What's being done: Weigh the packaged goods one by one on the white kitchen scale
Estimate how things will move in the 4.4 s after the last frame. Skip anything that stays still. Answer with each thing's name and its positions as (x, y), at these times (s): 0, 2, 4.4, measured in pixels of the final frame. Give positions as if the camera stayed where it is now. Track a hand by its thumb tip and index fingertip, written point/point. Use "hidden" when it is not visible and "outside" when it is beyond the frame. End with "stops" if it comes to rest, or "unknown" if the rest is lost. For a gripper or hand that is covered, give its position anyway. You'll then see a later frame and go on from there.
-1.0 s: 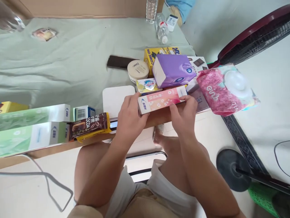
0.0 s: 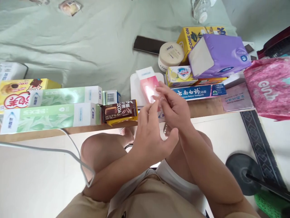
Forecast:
pink toothpaste box: (151, 90) (110, 77) (55, 88)
left hand: (171, 128)/(160, 101) outside (176, 122)/(178, 118)
right hand: (161, 99)/(153, 89) (114, 108)/(112, 93) (211, 108)/(221, 98)

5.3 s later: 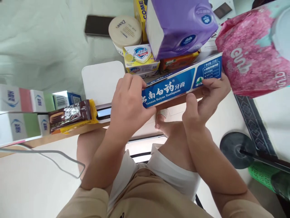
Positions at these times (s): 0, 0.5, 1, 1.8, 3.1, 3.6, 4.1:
blue toothpaste box: (174, 86) hidden (97, 77) (97, 81) (98, 75) outside outside
left hand: (145, 103)/(145, 93) (124, 126)/(72, 126) (109, 159)/(108, 166) (117, 173)/(100, 185) unknown

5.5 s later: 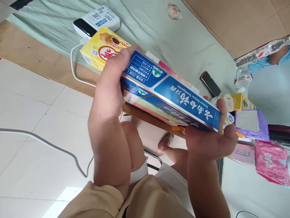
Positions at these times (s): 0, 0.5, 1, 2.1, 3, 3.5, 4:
blue toothpaste box: (171, 92) (155, 88) stops
purple tissue pack: (251, 124) (251, 124) (251, 124) (255, 121) (265, 119) (265, 119) (254, 118)
right hand: (228, 127)/(221, 101) (275, 165)/(265, 147) (270, 145)/(273, 140) (260, 145)/(260, 129) (238, 134)/(256, 126) (231, 129)/(242, 122) (232, 130)/(238, 126)

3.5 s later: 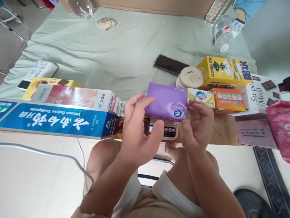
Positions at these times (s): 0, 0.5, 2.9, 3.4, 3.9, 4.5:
purple tissue pack: (167, 102) (169, 103) (92, 88) (90, 79) stops
left hand: (162, 119)/(156, 100) (156, 113)/(152, 94) (7, 110)/(1, 107) unknown
right hand: (183, 120)/(191, 106) (189, 119)/(189, 112) (76, 81)/(88, 79) (182, 80)/(182, 84) (216, 111)/(220, 103) (211, 116)/(213, 106)

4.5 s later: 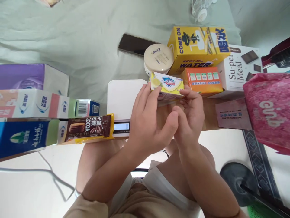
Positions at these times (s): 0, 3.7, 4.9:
yellow soap box: (166, 85) (76, 89) (76, 89)
white and blue soap box: hidden (162, 91) (170, 103)
right hand: (174, 106)/(178, 94) (168, 104)/(173, 97) (165, 113)/(179, 99)

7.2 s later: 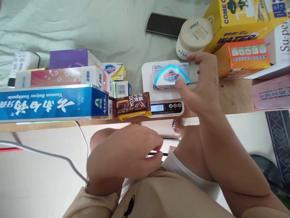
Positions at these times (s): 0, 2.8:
right hand: (177, 82)/(182, 61) (248, 1)/(196, 45)

